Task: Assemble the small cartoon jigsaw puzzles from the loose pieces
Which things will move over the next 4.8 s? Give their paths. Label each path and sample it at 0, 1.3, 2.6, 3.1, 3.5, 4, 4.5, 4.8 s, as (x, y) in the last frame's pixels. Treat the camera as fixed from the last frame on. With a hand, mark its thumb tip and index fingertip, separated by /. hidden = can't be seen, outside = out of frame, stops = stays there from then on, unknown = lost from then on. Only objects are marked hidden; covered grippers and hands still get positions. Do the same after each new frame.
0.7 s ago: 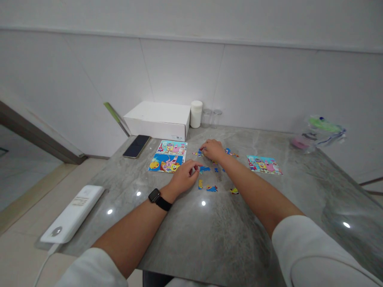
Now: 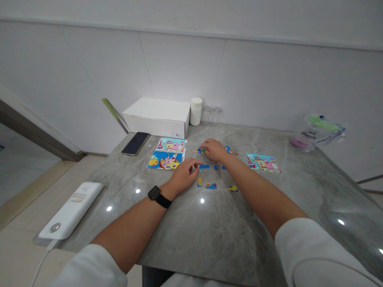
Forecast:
blue and pink puzzle edge piece: hidden (199, 152) (222, 170) (231, 165) (215, 177) (229, 168) (232, 178) (227, 184)
left hand: (198, 168)/(202, 166) (192, 165)/(196, 162) (211, 174)/(205, 179) (211, 174)/(204, 177) (212, 177)/(207, 181) (209, 180)/(210, 178) (211, 187)/(215, 186) (211, 188)/(215, 188)
right hand: (207, 150)/(200, 149) (200, 154)/(199, 153) (224, 172)/(219, 169) (233, 167)/(229, 163) (216, 182)/(212, 176) (228, 171)/(228, 165) (232, 179)/(232, 174) (227, 186)/(225, 179)

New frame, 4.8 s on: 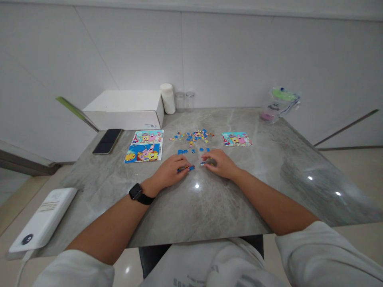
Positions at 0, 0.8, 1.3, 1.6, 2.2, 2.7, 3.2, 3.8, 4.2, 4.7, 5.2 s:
small blue puzzle piece: hidden hidden hidden hidden hidden hidden hidden (188, 133) (191, 132) (200, 139) (201, 138)
left hand: (189, 169)/(193, 169) (189, 171)/(194, 170) (190, 173)/(194, 173) (190, 173)/(194, 173) (182, 162)/(187, 160) (177, 157)/(181, 155) (175, 155)/(179, 154) (175, 156)/(179, 153) (175, 155)/(180, 154) (179, 150)/(180, 149) (201, 143)/(198, 145)
right hand: (204, 165)/(201, 160) (204, 171)/(198, 166) (203, 170)/(198, 165) (203, 169)/(199, 165) (207, 160)/(203, 158) (220, 132)/(216, 131) (197, 131)/(196, 130) (189, 134)/(188, 134) (191, 134)/(191, 133) (199, 144)/(199, 141) (203, 142)/(201, 138)

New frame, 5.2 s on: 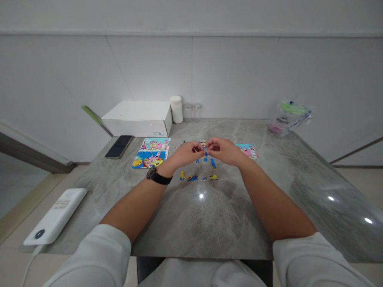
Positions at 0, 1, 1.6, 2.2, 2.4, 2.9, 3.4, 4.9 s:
small blue puzzle piece: (205, 149) (210, 151) (209, 155) (209, 156) (209, 156) (211, 159) (211, 159) (205, 159)
left hand: (205, 154)/(202, 155) (200, 155)/(202, 156) (205, 165)/(207, 164) (205, 164)/(207, 163) (205, 165)/(208, 163) (207, 167)/(209, 163) (208, 168)/(209, 163) (200, 161)/(205, 161)
right hand: (207, 153)/(205, 149) (212, 155)/(209, 153) (212, 157)/(208, 155) (211, 158)/(208, 156) (212, 157)/(209, 154) (215, 161)/(212, 160) (213, 159)/(212, 160) (208, 160)/(206, 160)

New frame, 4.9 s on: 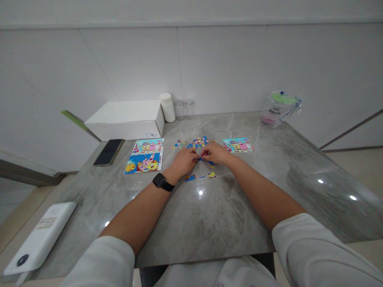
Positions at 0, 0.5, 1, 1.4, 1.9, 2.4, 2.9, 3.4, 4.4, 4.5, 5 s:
left hand: (197, 159)/(201, 159) (195, 160)/(194, 158) (193, 156)/(193, 155) (182, 144)/(182, 143) (169, 142)/(172, 141) (165, 146)/(170, 144) (171, 147)/(174, 146) (174, 148)/(175, 146) (176, 147)/(179, 144) stops
right hand: (204, 158)/(202, 157) (203, 160)/(200, 158) (204, 157)/(202, 156) (216, 142)/(214, 142) (211, 129)/(209, 129) (211, 135)/(208, 135) (209, 137)/(206, 137) (209, 138)/(206, 137) (212, 134)/(211, 135) (212, 136)/(211, 136) (208, 139)/(208, 138)

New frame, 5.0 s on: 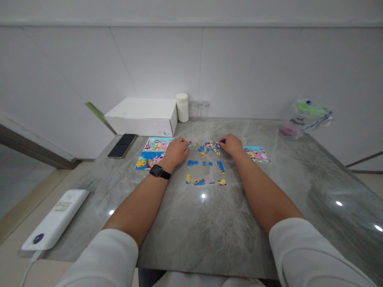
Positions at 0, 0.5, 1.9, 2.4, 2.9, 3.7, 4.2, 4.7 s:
blue patterned puzzle piece: (220, 143) (221, 142) (206, 144) (211, 158) (211, 160) (211, 160) (216, 160) (215, 162)
left hand: (187, 148)/(190, 145) (190, 146)/(193, 144) (203, 145)/(202, 148) (206, 167)/(210, 168) (209, 170)/(211, 169) stops
right hand: (220, 144)/(220, 143) (221, 143)/(220, 142) (209, 144)/(206, 142) (217, 162)/(212, 161) (215, 163)/(211, 161) (214, 162)/(210, 160) (220, 162)/(217, 160) (221, 163)/(217, 162)

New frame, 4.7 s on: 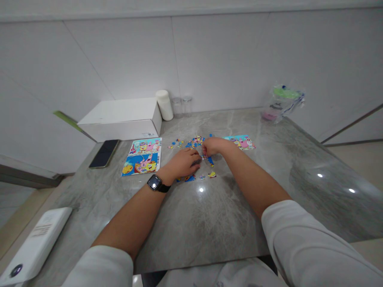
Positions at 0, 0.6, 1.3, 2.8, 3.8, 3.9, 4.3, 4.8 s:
left hand: (200, 166)/(202, 162) (201, 167)/(204, 160) (204, 168)/(204, 161) (166, 138)/(169, 135) (186, 152)/(188, 148) (186, 152)/(187, 150) (178, 146)/(180, 143) (180, 142)/(181, 139)
right hand: (209, 157)/(206, 156) (209, 157)/(206, 156) (209, 157)/(206, 156) (206, 127)/(204, 127) (197, 144)/(193, 143) (194, 143)/(190, 141) (192, 143)/(188, 143) (190, 142)/(189, 142)

